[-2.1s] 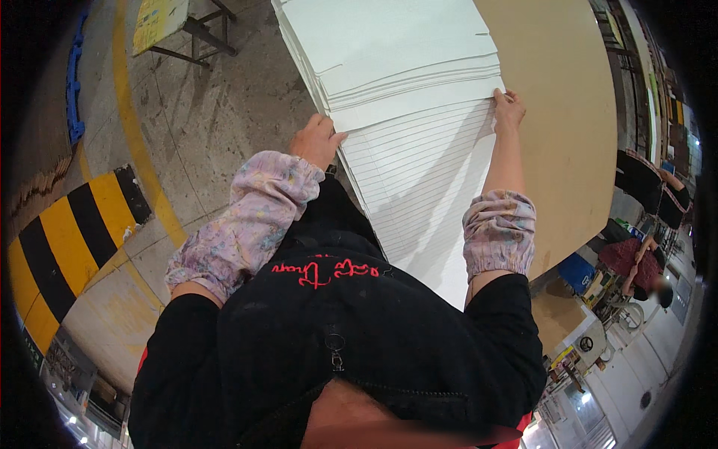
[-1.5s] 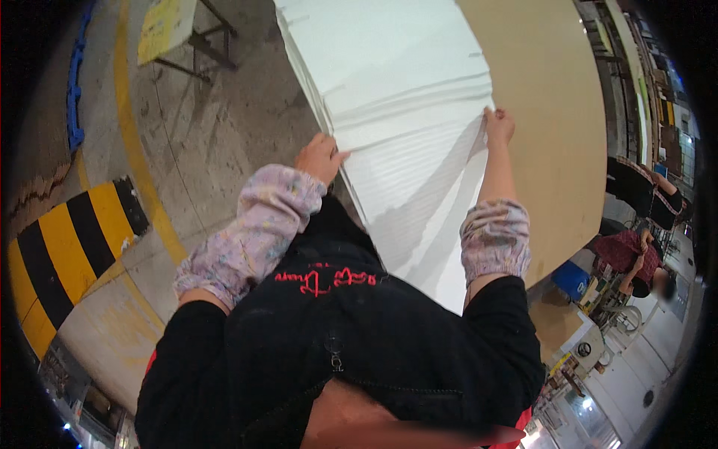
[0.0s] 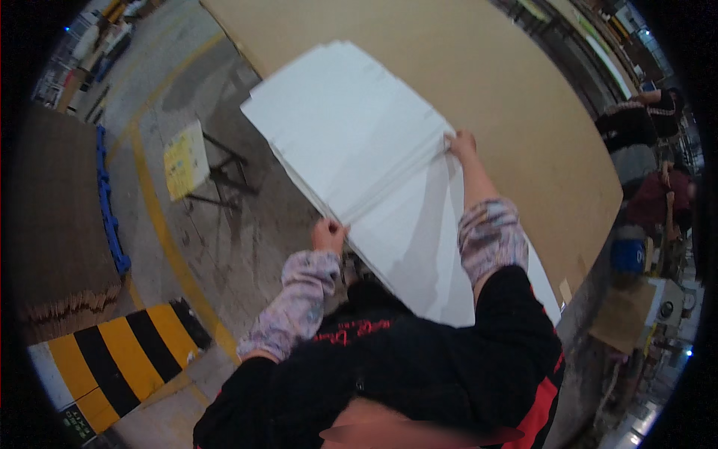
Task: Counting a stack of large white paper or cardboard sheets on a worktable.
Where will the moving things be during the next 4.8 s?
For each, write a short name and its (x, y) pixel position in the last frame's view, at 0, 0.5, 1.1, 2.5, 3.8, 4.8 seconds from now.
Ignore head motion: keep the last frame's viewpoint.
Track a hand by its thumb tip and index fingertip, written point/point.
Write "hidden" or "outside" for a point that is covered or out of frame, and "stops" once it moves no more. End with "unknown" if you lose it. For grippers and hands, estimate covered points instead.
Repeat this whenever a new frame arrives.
bunch of white die-cut cardboard sheets: (344, 123) (348, 128) (358, 137) (363, 148) (369, 150) (360, 138)
left hand: (347, 227)/(337, 231) (347, 228)/(337, 233) (347, 225)/(343, 225) (336, 221)/(352, 227) (352, 222)/(349, 235) (360, 231)/(353, 243)
right hand: (446, 137)/(458, 136) (451, 138)/(455, 139) (458, 134)/(461, 134) (460, 137)/(458, 138) (455, 145)/(457, 146) (463, 157)/(461, 155)

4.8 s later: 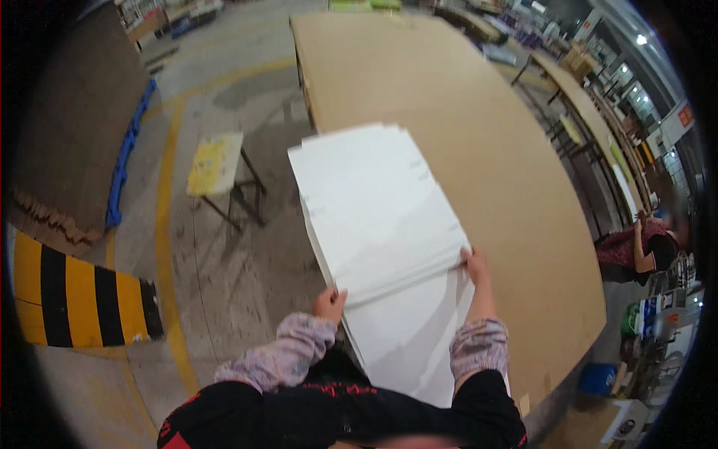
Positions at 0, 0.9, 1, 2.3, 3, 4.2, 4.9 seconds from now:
bunch of white die-cut cardboard sheets: (374, 205) (368, 201) (369, 200) (369, 202) (368, 203) (373, 219) (370, 221)

